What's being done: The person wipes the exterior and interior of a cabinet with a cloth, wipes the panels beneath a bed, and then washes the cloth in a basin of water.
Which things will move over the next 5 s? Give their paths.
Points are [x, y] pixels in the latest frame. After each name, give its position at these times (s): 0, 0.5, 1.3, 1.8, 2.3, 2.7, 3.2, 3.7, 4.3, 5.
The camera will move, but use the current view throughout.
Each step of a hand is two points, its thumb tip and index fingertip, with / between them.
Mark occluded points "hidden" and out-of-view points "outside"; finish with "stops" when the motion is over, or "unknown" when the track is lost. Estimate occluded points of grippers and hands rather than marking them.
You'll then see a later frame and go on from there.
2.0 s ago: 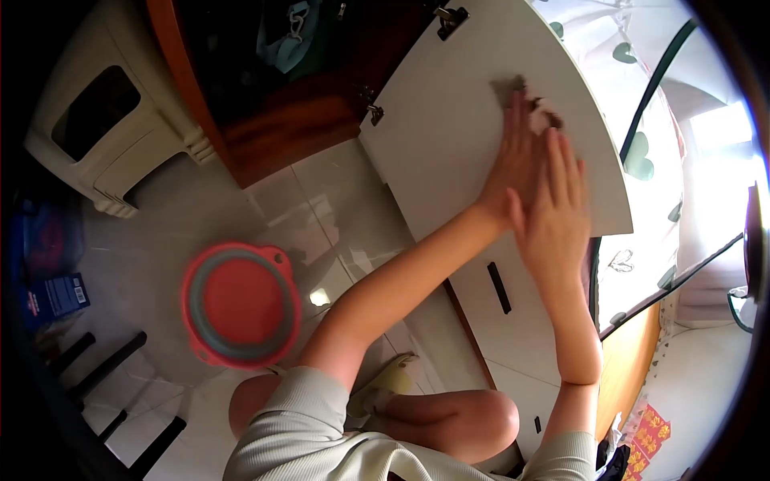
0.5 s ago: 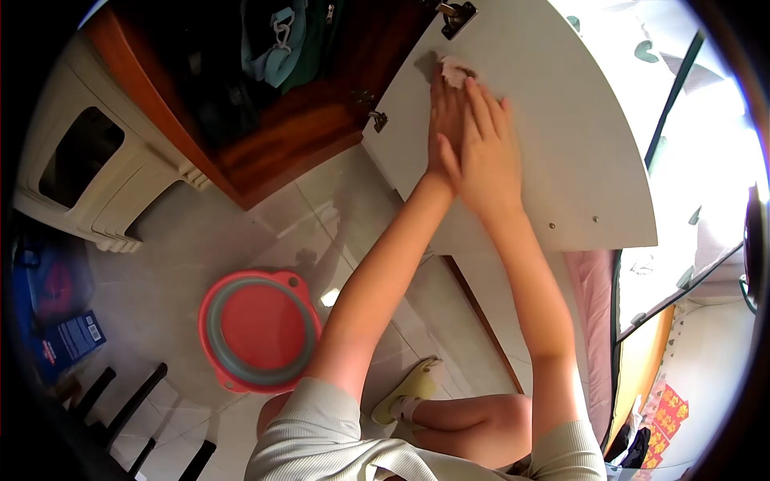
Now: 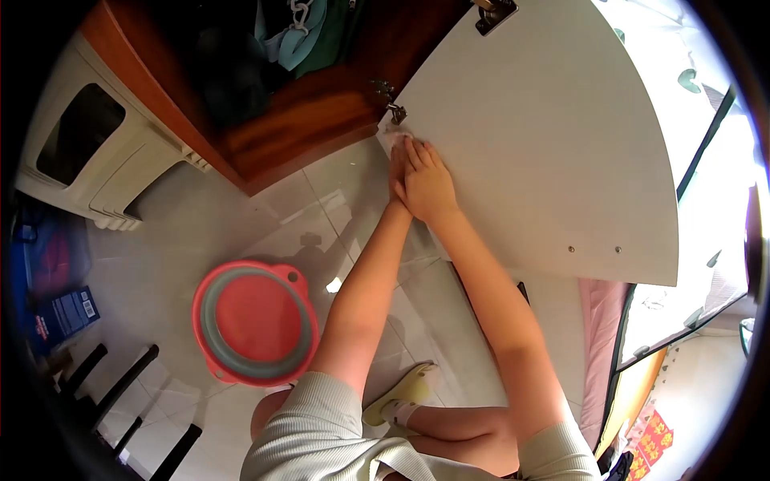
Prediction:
small grey-pink cloth: [398, 136] [442, 117] [476, 170] [435, 213] [486, 230] [434, 234] [404, 174] [401, 166] [448, 247] [585, 315]
left hand: [430, 159]/[417, 136] [480, 169]/[468, 137] [508, 230]/[501, 196] [473, 245]/[465, 218] [513, 273]/[506, 249] [463, 264]/[455, 255] [430, 199]/[423, 190] [422, 206]/[418, 196] [464, 269]/[464, 255] [563, 325]/[588, 316]
right hand: [396, 180]/[409, 151] [433, 183]/[456, 143] [464, 232]/[491, 196] [439, 262]/[451, 230] [482, 298]/[495, 270] [439, 287]/[444, 257] [404, 212]/[403, 184] [398, 203]/[397, 175] [449, 281]/[449, 263] [574, 316]/[597, 295]

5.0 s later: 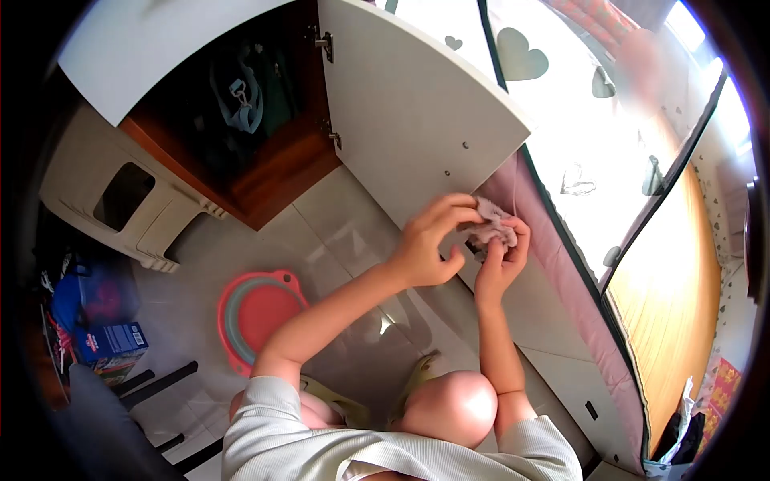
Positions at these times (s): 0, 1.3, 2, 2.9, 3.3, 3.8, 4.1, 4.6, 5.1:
small grey-pink cloth: [491, 227] [267, 264] [201, 219] [293, 204] [345, 198] [360, 195] [343, 194] [358, 203] [346, 177]
white cabinet door with black handle: [411, 114] [269, 127] [254, 115] [245, 121] stops
left hand: [457, 239]/[473, 219] [214, 224]/[203, 216] [174, 187]/[172, 192] [295, 204]/[288, 179] [333, 189]/[329, 167] [339, 168]/[362, 184] [329, 197]/[321, 202] [348, 208]/[345, 193] [317, 166]/[315, 161]
right hand: [490, 236]/[510, 208] [274, 271]/[249, 225] [198, 216]/[200, 170] [305, 185]/[294, 181] [369, 183]/[355, 182] [376, 175]/[366, 184] [366, 176]/[374, 184] [367, 185]/[377, 201] [375, 185]/[380, 193]

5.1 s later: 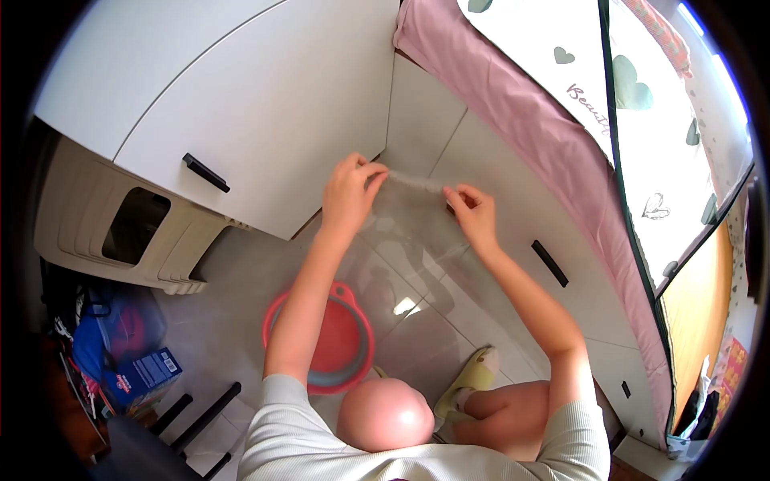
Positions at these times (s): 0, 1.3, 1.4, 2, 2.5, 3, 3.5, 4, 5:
small grey-pink cloth: [415, 186] [416, 128] [427, 105] [409, 153] [452, 165] [482, 151] [481, 162] [490, 186] [433, 183]
left hand: [382, 175]/[380, 169] [416, 105]/[417, 104] [427, 81]/[427, 78] [403, 138]/[404, 135] [456, 153]/[456, 150] [490, 137]/[490, 132] [479, 148]/[479, 143] [490, 179]/[491, 176] [432, 177]/[426, 176]
right hand: [447, 193]/[450, 201] [429, 135]/[429, 116] [442, 114]/[443, 94] [417, 156]/[415, 141] [465, 176]/[468, 162] [497, 163]/[500, 148] [494, 178]/[497, 160] [499, 207]/[500, 191] [436, 200]/[438, 183]

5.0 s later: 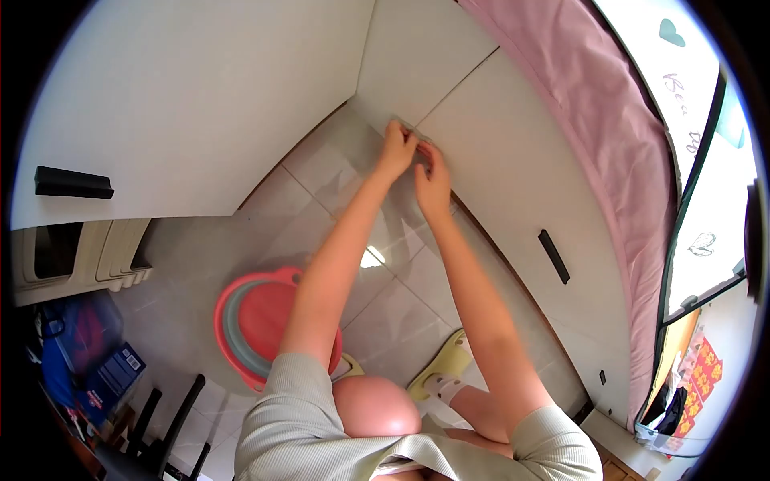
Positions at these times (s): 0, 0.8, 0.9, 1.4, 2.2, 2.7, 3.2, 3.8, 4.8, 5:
small grey-pink cloth: [415, 141] [514, 228] [517, 233] [557, 224] [589, 250] [597, 257] [586, 274] [573, 287] [515, 233] [530, 257]
left hand: [414, 133]/[406, 131] [511, 228]/[511, 225] [518, 234]/[517, 231] [554, 221]/[552, 217] [602, 254]/[587, 244] [585, 251]/[606, 247] [575, 260]/[588, 254] [563, 283]/[573, 278] [509, 225]/[513, 214] [524, 247]/[526, 236]
right hand: [419, 165]/[423, 143] [496, 234]/[513, 226] [501, 239]/[519, 234] [524, 238]/[556, 228] [572, 254]/[592, 251] [593, 273]/[606, 260] [585, 291]/[595, 278] [568, 302]/[577, 290] [516, 255]/[530, 241] [528, 272]/[534, 268]

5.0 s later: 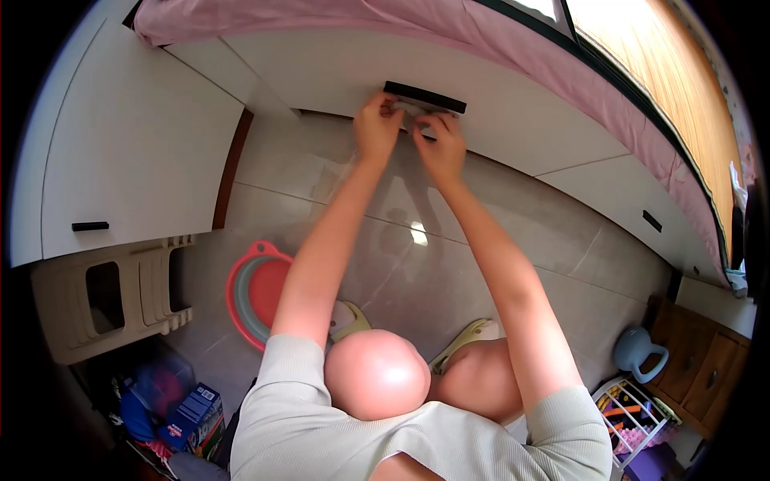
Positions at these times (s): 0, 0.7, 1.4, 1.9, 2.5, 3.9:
small grey-pink cloth: [410, 114] [402, 107] [357, 107] [409, 126] [443, 130] [564, 139]
left hand: [398, 110]/[392, 100] [391, 109]/[384, 103] [349, 112]/[343, 106] [401, 130]/[393, 126] [432, 132]/[426, 128] [557, 146]/[551, 136]
right hand: [419, 128]/[423, 121] [410, 112]/[411, 115] [362, 113]/[367, 120] [416, 134]/[419, 140] [451, 135]/[453, 140] [560, 147]/[569, 147]

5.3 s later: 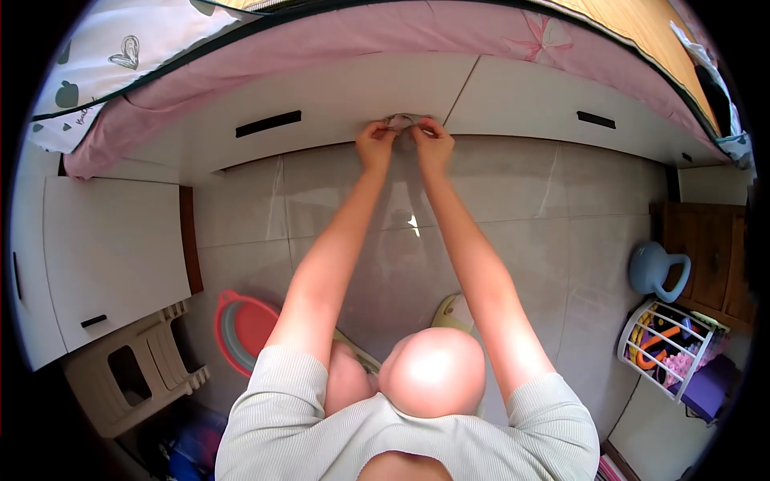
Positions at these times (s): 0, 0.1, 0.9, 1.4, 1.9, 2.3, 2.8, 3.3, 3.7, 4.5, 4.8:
small grey-pink cloth: [403, 124] [392, 120] [429, 114] [391, 128] [363, 139] [382, 139] [449, 115] [492, 81] [533, 78] [529, 82] [579, 92]
left hand: [392, 129]/[390, 126] [378, 126]/[376, 124] [414, 122]/[411, 117] [383, 135]/[378, 134] [350, 144]/[347, 143] [371, 141]/[368, 142] [446, 122]/[442, 124] [482, 90]/[474, 83] [526, 80]/[517, 72] [517, 92]/[510, 84] [569, 98]/[566, 95]
right hand: [416, 125]/[420, 119] [402, 123]/[406, 117] [434, 119]/[439, 113] [404, 130]/[407, 125] [374, 142]/[380, 139] [389, 142]/[395, 137] [457, 124]/[462, 119] [501, 89]/[507, 80] [543, 82]/[550, 73] [545, 92]/[548, 82] [585, 99]/[591, 95]

